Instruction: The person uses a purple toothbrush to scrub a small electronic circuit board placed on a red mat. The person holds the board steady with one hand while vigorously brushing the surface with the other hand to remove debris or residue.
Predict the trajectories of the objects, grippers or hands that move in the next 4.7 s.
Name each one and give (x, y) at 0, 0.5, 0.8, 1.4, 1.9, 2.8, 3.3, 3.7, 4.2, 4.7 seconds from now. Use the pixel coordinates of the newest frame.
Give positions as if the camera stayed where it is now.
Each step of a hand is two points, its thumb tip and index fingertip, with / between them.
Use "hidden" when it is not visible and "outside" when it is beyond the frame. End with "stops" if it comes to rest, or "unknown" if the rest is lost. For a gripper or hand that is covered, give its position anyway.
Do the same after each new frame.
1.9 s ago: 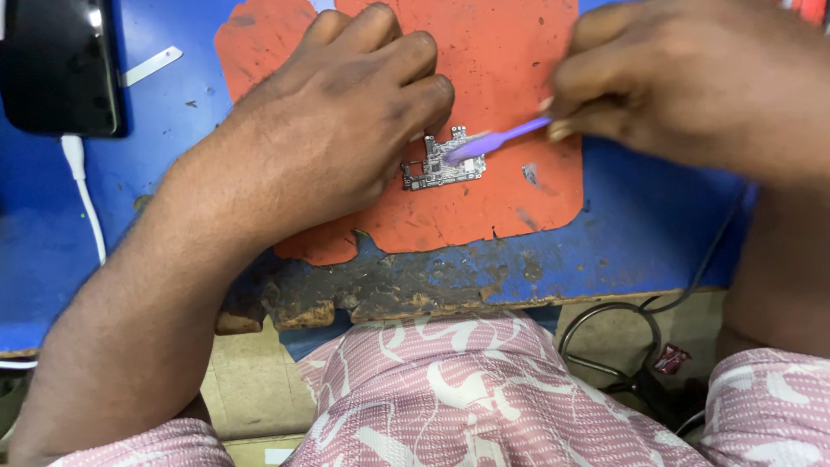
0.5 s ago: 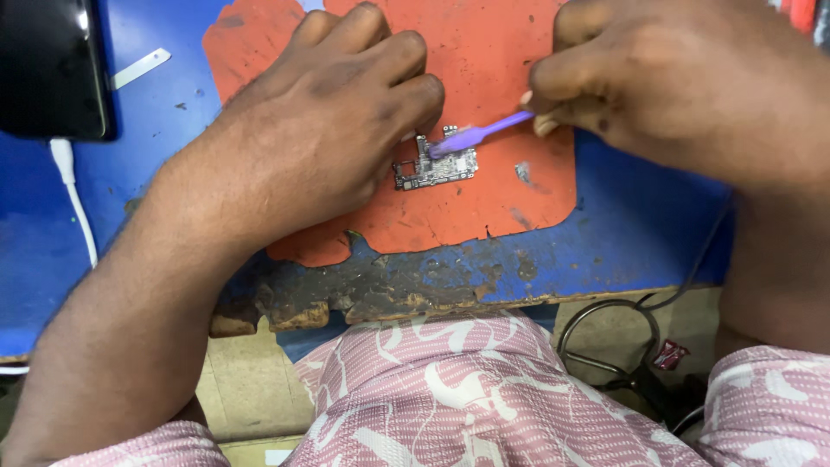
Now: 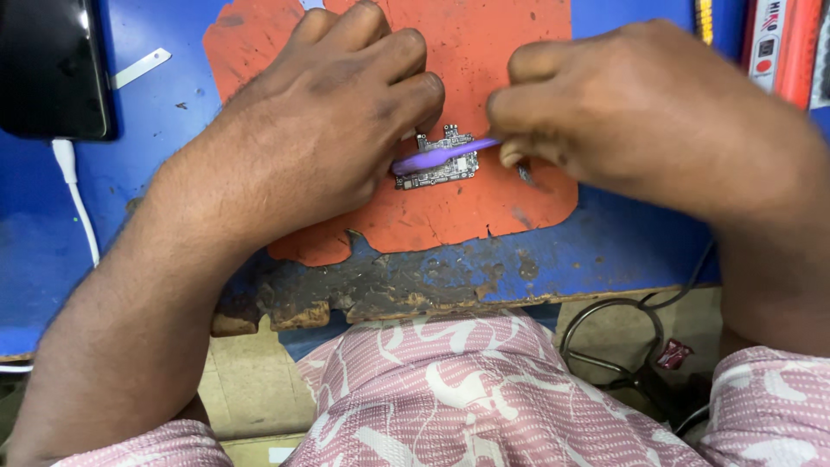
purple toothbrush: (459, 150) (504, 128) (498, 126) (469, 140) (480, 135) (520, 139) (475, 165) (485, 143) (482, 133) (490, 135)
left hand: (397, 136)/(416, 120) (396, 139)/(419, 121) (395, 136)/(417, 118) (403, 136)/(417, 118) (413, 134)/(417, 118) (399, 136)/(416, 116) (404, 136)/(415, 114) stops
right hand: (522, 159)/(527, 142) (551, 122)/(571, 104) (550, 128)/(555, 118) (535, 146)/(540, 133) (546, 137)/(551, 125) (566, 134)/(575, 112) (548, 162)/(553, 145) (545, 140)/(560, 120) stops

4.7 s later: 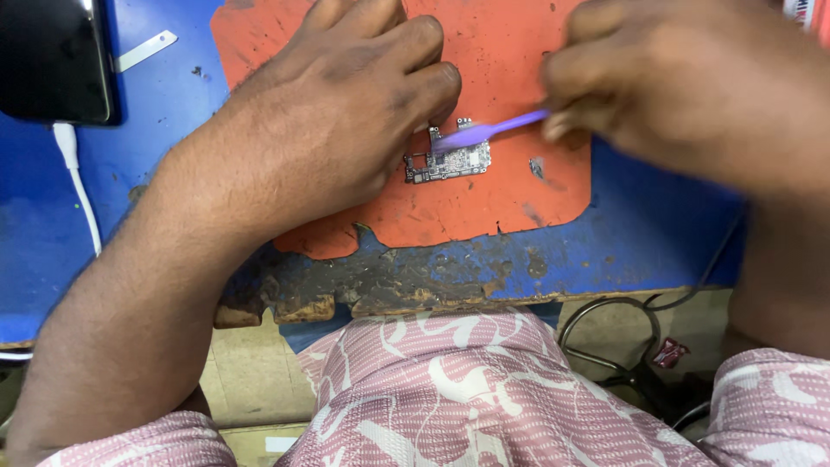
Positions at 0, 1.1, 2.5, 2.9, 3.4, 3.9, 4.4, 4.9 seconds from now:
purple toothbrush: (499, 127) (426, 98) (420, 138) (413, 105) (427, 124) (431, 126) (417, 113) (435, 136)
left hand: (415, 126)/(431, 101) (381, 87)/(391, 53) (365, 104)/(378, 103) (382, 93)/(375, 89) (400, 100)/(397, 93) (395, 115)/(394, 111) (393, 98)/(380, 95) (398, 109)/(390, 111)
right hand: (560, 131)/(573, 109) (547, 10)/outside (510, 120)/(476, 104) (508, 116)/(475, 96) (503, 104)/(480, 93) (503, 102)/(482, 87) (497, 107)/(474, 89) (499, 107)/(478, 90)

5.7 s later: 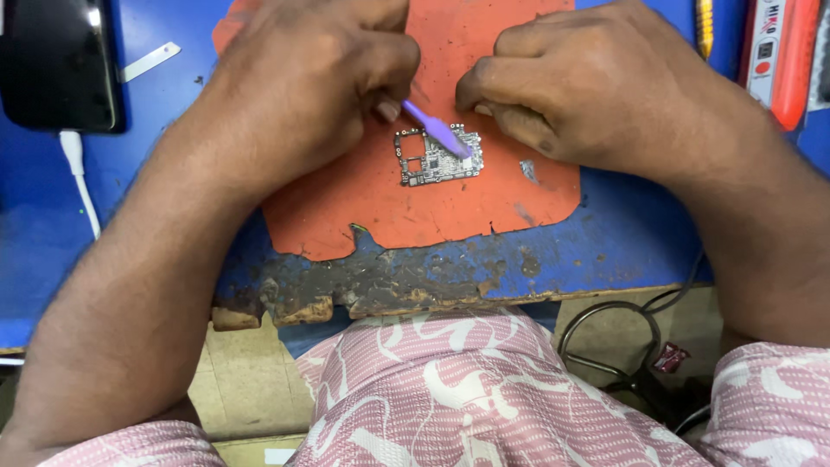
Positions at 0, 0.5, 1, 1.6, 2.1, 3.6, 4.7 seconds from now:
purple toothbrush: (421, 118) (442, 150) (416, 127) (404, 122) (422, 149) (416, 130) (439, 144)
left hand: (399, 110)/(391, 99) (407, 131)/(404, 118) (387, 114)/(385, 106) (374, 103)/(371, 104) (383, 130)/(385, 123) (389, 116)/(381, 115) (402, 126)/(410, 123)

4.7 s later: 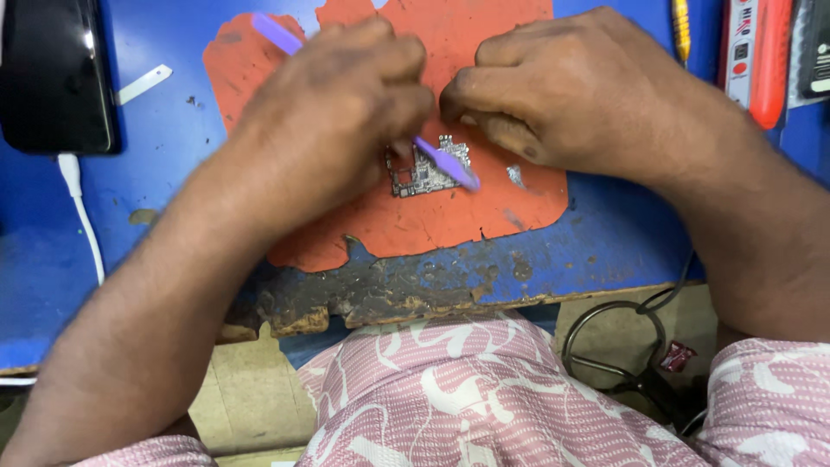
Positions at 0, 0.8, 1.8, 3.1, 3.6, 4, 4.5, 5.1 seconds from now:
purple toothbrush: (429, 150) (418, 138) (412, 135) (413, 128) (401, 136) (395, 142) (401, 155) (415, 163)
left hand: (392, 134)/(400, 131) (385, 122)/(381, 119) (384, 123)/(374, 117) (381, 115)/(377, 112) (366, 121)/(362, 115) (365, 129)/(365, 120) (373, 141)/(375, 129) (382, 149)/(385, 137)

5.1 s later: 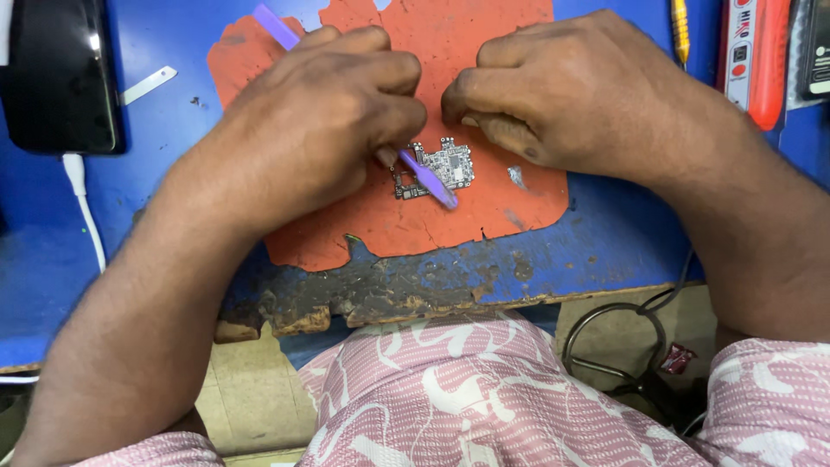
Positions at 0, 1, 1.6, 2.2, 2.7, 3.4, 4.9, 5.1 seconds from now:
purple toothbrush: (411, 163) (425, 160) (429, 155) (431, 148) (415, 129) (417, 155) (406, 144) (417, 157)
left hand: (378, 149)/(382, 137) (392, 147)/(395, 134) (407, 139)/(405, 135) (404, 132)/(403, 126) (395, 120)/(391, 107) (383, 145)/(383, 137) (378, 135)/(378, 129) (380, 150)/(383, 141)

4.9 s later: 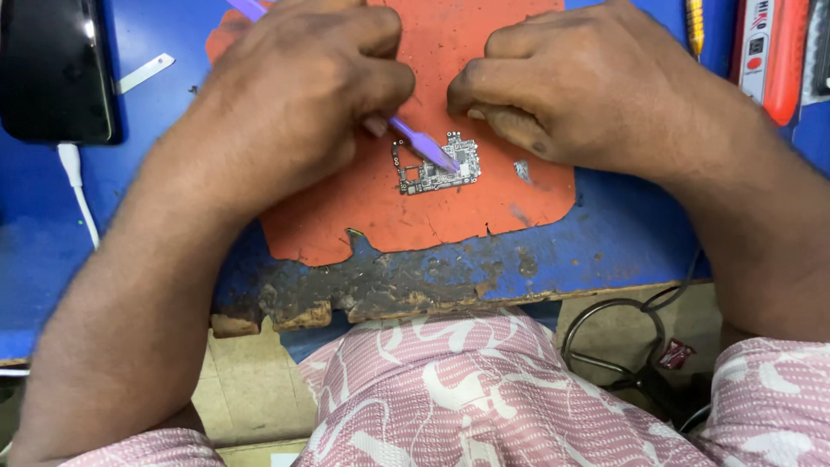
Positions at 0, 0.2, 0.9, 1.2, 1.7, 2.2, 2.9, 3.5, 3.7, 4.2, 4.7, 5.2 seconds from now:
purple toothbrush: (410, 134) (421, 147) (417, 130) (427, 130) (441, 141) (436, 130) (438, 128) (413, 132) (411, 137) (416, 148) (401, 133) (419, 154)
left hand: (381, 124)/(380, 117) (383, 139)/(386, 130) (393, 119)/(385, 114) (404, 127)/(402, 111) (409, 127)/(404, 120) (411, 118)/(403, 114) (417, 119)/(411, 110) (386, 122)/(384, 113) (381, 124)/(382, 112) (381, 134)/(386, 126) (372, 124)/(369, 114) (387, 141)/(385, 128)

